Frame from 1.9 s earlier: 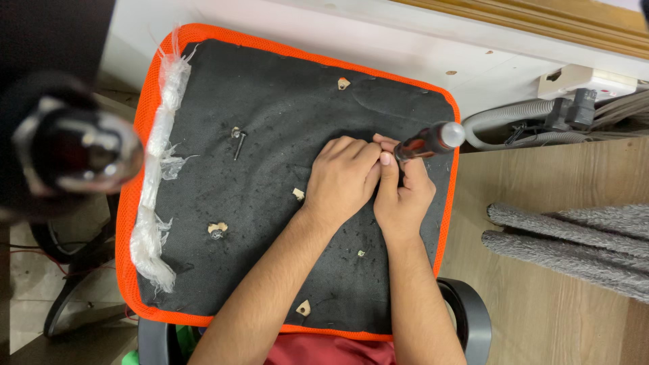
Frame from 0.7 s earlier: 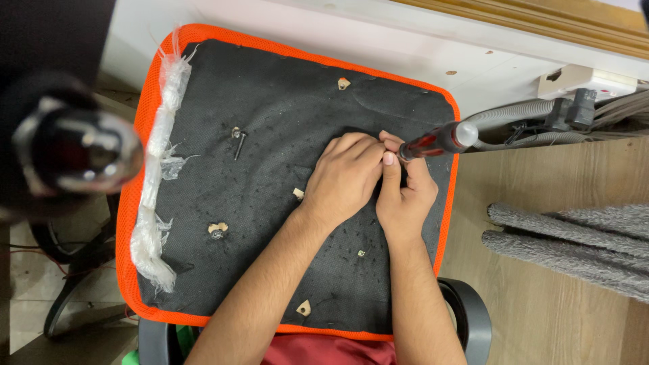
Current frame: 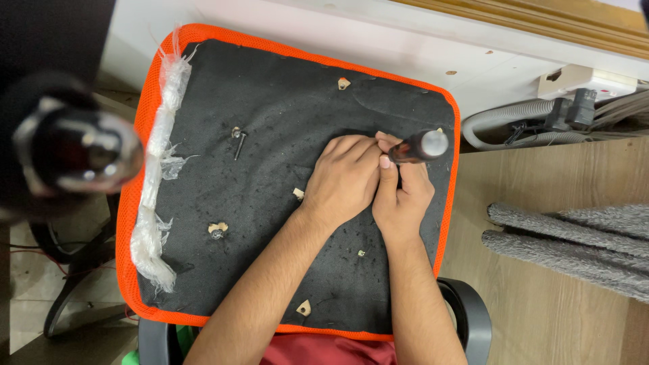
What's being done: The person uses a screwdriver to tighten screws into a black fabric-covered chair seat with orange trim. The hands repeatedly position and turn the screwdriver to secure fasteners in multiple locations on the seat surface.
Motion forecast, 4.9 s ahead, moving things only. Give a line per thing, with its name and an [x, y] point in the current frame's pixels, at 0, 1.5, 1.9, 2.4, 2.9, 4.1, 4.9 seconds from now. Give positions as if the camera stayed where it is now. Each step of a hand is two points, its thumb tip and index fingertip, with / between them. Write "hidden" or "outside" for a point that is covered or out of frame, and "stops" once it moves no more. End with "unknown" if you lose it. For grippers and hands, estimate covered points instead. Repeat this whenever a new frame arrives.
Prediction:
red and black screwdriver: [408, 151] [403, 159] [417, 154] [427, 148] [414, 154] [424, 154] [428, 146]
right hand: [386, 155]/[382, 146] [376, 156]/[384, 151] [387, 157]/[389, 152] [391, 152]/[398, 157] [384, 153]/[390, 159] [392, 156]/[391, 151] [394, 157]/[395, 156]

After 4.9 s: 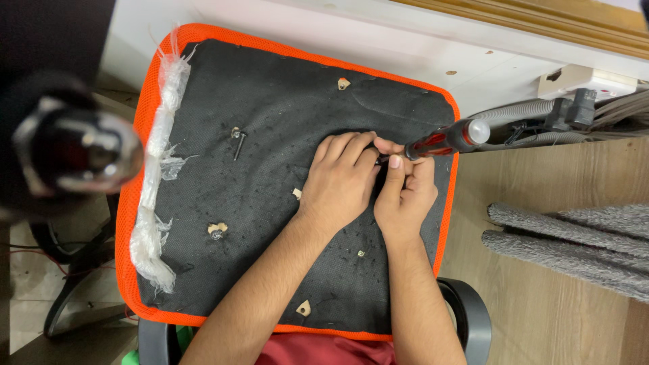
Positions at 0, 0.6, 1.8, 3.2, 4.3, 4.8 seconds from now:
red and black screwdriver: [428, 145] [430, 150] [424, 148] [422, 150] [429, 150] [433, 160]

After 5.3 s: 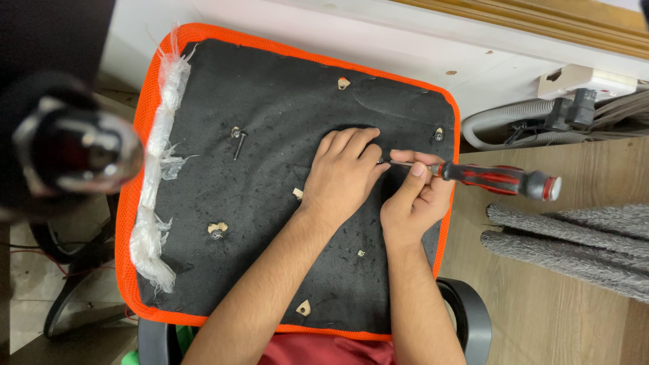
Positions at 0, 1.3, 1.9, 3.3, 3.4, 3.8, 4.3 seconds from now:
red and black screwdriver: [471, 175] [471, 151] [466, 150] stops

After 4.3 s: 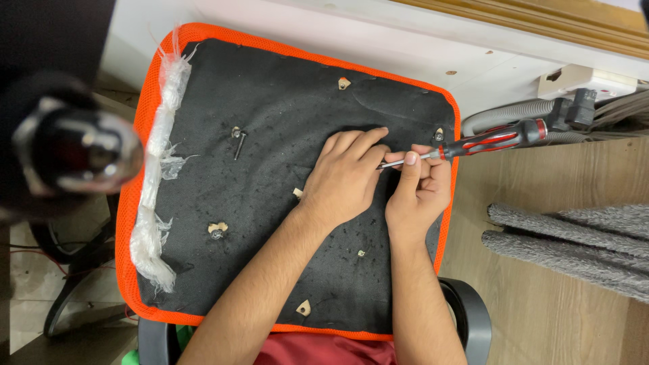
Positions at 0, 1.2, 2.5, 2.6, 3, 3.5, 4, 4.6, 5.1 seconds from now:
red and black screwdriver: [461, 147] [461, 145] [458, 144] [456, 145] [456, 144] [456, 144] [459, 145] [458, 135] [429, 130]
left hand: [375, 167]/[382, 154] [381, 164]/[373, 156] [377, 169]/[381, 159] [380, 165]/[375, 158] [381, 170]/[381, 157] [378, 167]/[374, 159] [377, 169]/[383, 147] [381, 165]/[382, 138] [376, 162]/[379, 137]
right hand: [411, 154]/[412, 149] [412, 154]/[412, 152] [411, 155]/[411, 150] [411, 154]/[411, 149] [410, 154]/[410, 149] [411, 155]/[410, 150] [411, 156]/[412, 149] [425, 158]/[420, 145] [419, 160]/[417, 145]

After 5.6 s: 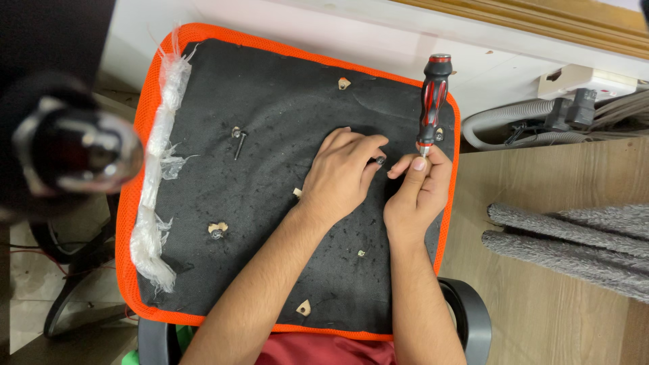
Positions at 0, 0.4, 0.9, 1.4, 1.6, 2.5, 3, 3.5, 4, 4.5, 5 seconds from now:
red and black screwdriver: [428, 129] [427, 128] [425, 128] [425, 128] [425, 128] [426, 128] [426, 128] [428, 128] [426, 128] [422, 126] [414, 125]
left hand: [376, 163]/[383, 140] [379, 164]/[384, 135] [376, 163]/[386, 131] [378, 161]/[384, 130] [376, 165]/[387, 127] [382, 162]/[384, 134] [379, 160]/[384, 148] [381, 162]/[386, 134] [382, 163]/[384, 137] [379, 165]/[388, 140] [378, 164]/[387, 147]

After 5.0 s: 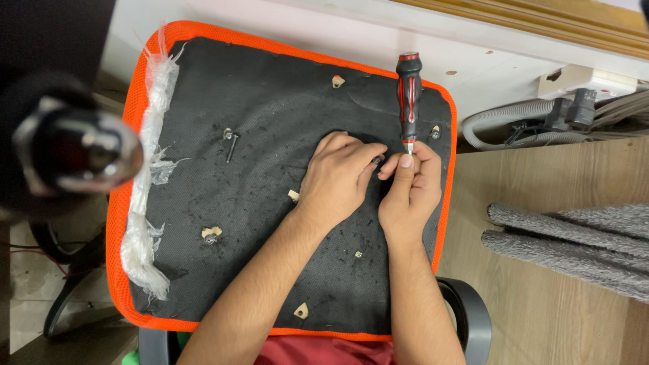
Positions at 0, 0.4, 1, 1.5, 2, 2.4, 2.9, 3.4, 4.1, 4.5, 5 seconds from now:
red and black screwdriver: [409, 124] [399, 117] [384, 118] [392, 118] [391, 120] [392, 119] [395, 119] [458, 129] [417, 150] [394, 159] [341, 124]
dark metal bolt: [376, 160] [367, 164] [365, 158] [368, 154] [371, 157] [370, 156] [367, 156] [347, 143] [323, 135] [318, 140] [313, 140]
left hand: [373, 164]/[382, 147] [364, 164]/[370, 158] [362, 159]/[371, 148] [367, 161]/[370, 121] [369, 157]/[367, 132] [370, 159]/[368, 137] [369, 160]/[368, 135] [359, 144]/[347, 135] [332, 137]/[334, 122] [326, 143]/[333, 126] [321, 143]/[325, 119]
right hand: [405, 156]/[404, 143] [401, 145]/[396, 135] [390, 147]/[387, 138] [396, 147]/[394, 136] [395, 148]/[392, 139] [397, 148]/[395, 139] [398, 148]/[397, 137] [426, 157]/[432, 147] [385, 151]/[390, 148] [366, 166]/[372, 153] [336, 175]/[353, 133]

